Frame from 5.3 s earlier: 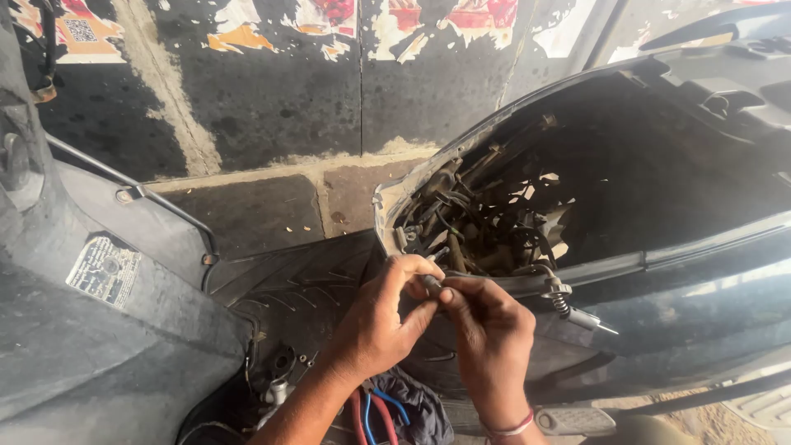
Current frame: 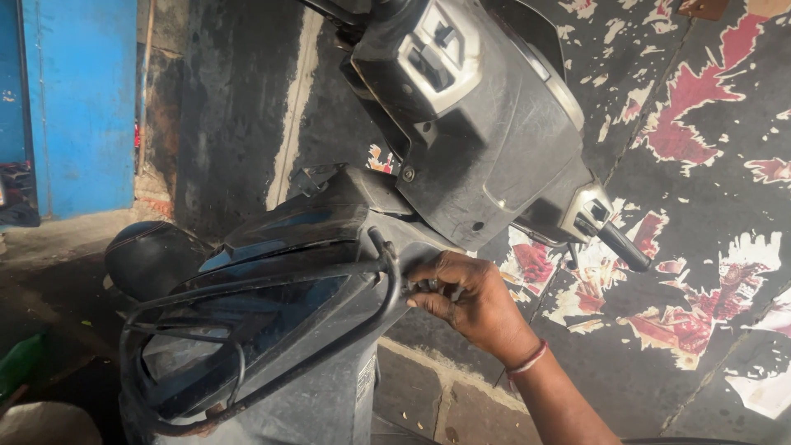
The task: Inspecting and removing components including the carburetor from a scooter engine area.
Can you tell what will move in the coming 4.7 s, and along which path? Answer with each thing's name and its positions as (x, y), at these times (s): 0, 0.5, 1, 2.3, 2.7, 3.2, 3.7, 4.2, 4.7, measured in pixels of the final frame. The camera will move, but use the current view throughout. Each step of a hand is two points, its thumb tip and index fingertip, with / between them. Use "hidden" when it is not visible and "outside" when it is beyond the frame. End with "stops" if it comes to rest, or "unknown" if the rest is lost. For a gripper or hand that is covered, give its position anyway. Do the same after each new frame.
right hand: (409, 301)/(408, 279) (414, 296)/(417, 279) (443, 284)/(450, 268) unknown

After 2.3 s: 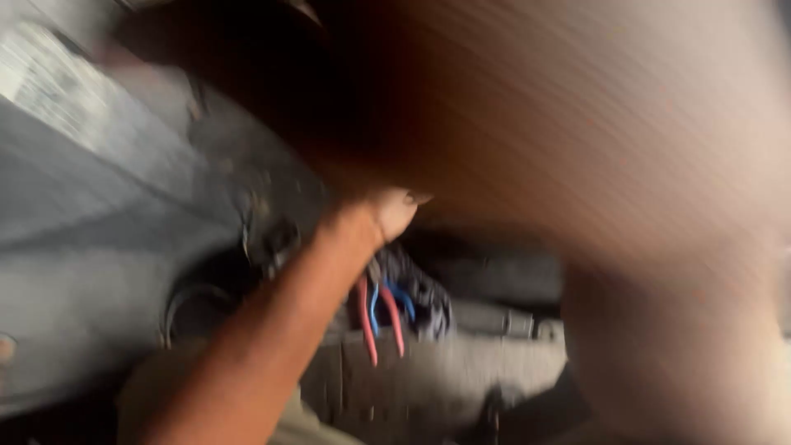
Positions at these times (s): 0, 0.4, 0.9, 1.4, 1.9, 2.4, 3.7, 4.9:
blue-handled needle-nose pliers: (386, 294) (362, 315) (408, 290) (432, 275) (470, 251) (473, 248) (472, 253) (465, 242)
black hose with silver metal end fitting: hidden (442, 149) (459, 172) (452, 182) (456, 187) (457, 187) (457, 187) (450, 185)
left hand: (435, 136)/(443, 147) (429, 136)/(440, 142) (449, 159)/(457, 165) (446, 160)/(453, 174) (452, 163)/(457, 180) (454, 164)/(459, 179) (457, 170)/(459, 182) (442, 165)/(448, 178)

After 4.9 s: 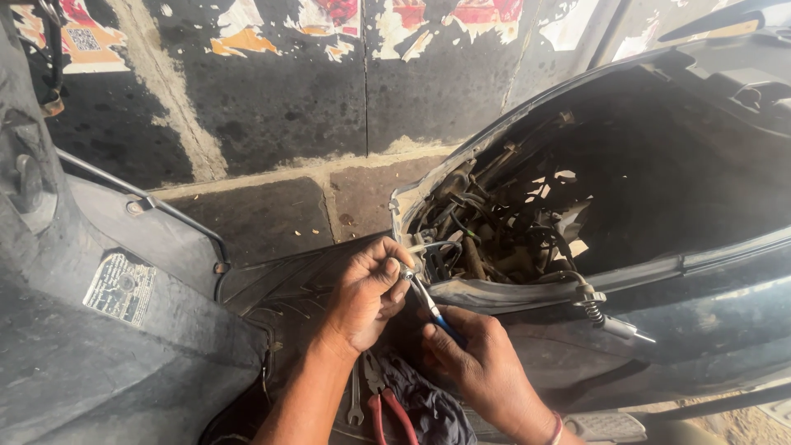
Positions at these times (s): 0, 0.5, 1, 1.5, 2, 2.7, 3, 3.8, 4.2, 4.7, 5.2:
blue-handled needle-nose pliers: (438, 319) (431, 324) (424, 330) (430, 326) (436, 322) (441, 318) (441, 318) (431, 330) (425, 333) (428, 332) (435, 329)
right hand: (424, 329)/(423, 337) (428, 320)/(408, 328) (430, 318)/(402, 333) (435, 316)/(408, 328) (429, 321)/(409, 327) (425, 317)/(427, 345) (427, 320)/(424, 335) (437, 322)/(411, 330) (436, 321)/(405, 332) (438, 318)/(410, 330) (443, 310)/(419, 330)

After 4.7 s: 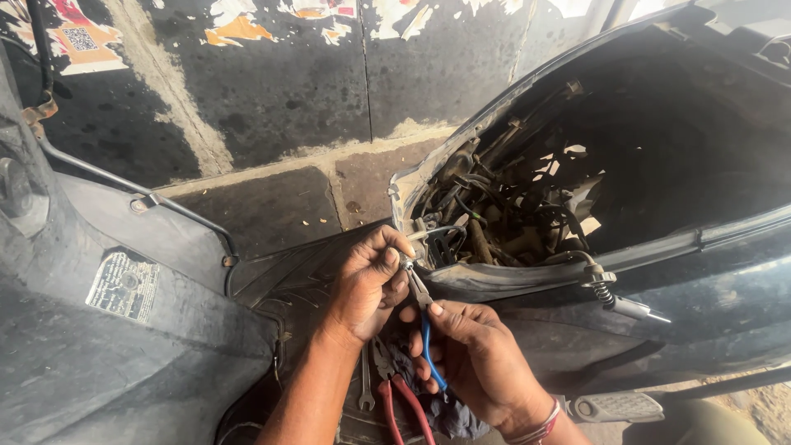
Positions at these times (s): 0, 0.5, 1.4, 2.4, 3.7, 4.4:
blue-handled needle-nose pliers: (426, 319) (433, 316) (415, 306) (418, 300) (432, 308) (450, 317)
black hose with silver metal end fitting: (408, 262) (407, 261) (406, 259) (407, 257) (406, 254) (391, 227)
left hand: (393, 247)/(405, 255) (398, 248)/(405, 257) (393, 245)/(403, 251) (403, 256)/(408, 238) (402, 257)/(410, 246) (390, 236)/(394, 228)
right hand: (436, 304)/(408, 318) (441, 296)/(417, 317) (424, 301)/(402, 316) (417, 302)/(403, 316) (438, 314)/(411, 313) (429, 336)/(424, 322)

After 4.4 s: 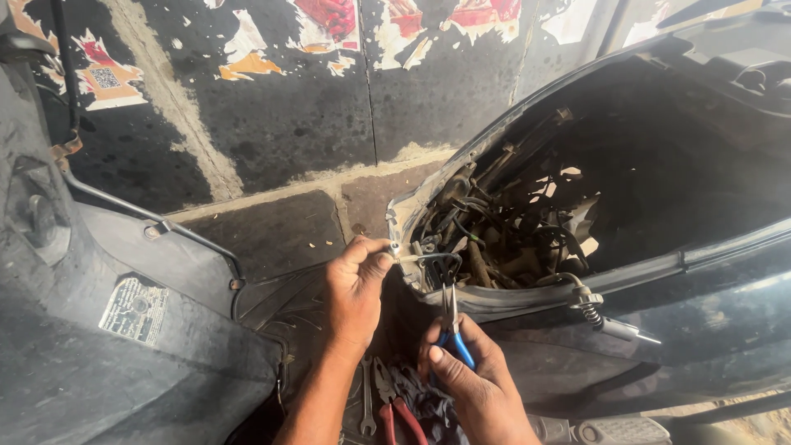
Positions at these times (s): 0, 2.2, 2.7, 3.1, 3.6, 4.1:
blue-handled needle-nose pliers: (452, 334) hidden hidden hidden (417, 304) (424, 305)
black hose with silver metal end fitting: (394, 247) (448, 189) (431, 203) (405, 230) (399, 258) (396, 260)
left hand: (394, 255)/(398, 248) (436, 188)/(440, 188) (421, 208)/(425, 212) (390, 238)/(405, 232) (398, 247)/(410, 250) (395, 251)/(408, 248)

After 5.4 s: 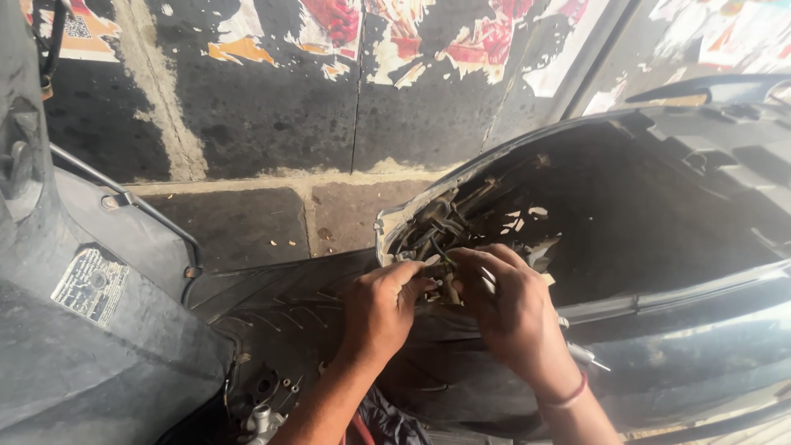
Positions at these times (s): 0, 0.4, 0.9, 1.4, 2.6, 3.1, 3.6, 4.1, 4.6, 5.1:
blue-handled needle-nose pliers: (489, 282) (482, 275) (470, 279) (483, 288) (478, 296) (505, 314) (494, 309) (486, 312) (473, 316) (480, 323)
black hose with silver metal end fitting: (431, 268) (428, 269) (432, 274) (433, 275) (430, 279) (440, 277) (438, 280) (431, 282) (434, 285) (437, 288)
black connector with green-marked lead: (447, 263) (445, 267) (449, 269) (449, 275) (446, 281) (460, 285) (451, 282) (445, 286) stops
left hand: (423, 277)/(424, 264) (414, 281)/(427, 259) (408, 280)/(427, 264) (410, 281)/(425, 264) (410, 281)/(427, 264) (410, 282)/(429, 264) (410, 285)/(434, 269) (405, 287)/(435, 269) (425, 282)/(449, 267) (425, 288)/(450, 274)
right hand: (472, 275)/(457, 248) (452, 275)/(446, 255) (445, 266)/(455, 273) (451, 285)/(453, 264) (443, 289)/(448, 272) (472, 297)/(472, 276) (457, 290)/(461, 274) (461, 298)/(461, 283) (447, 305)/(451, 288) (452, 303)/(452, 289)

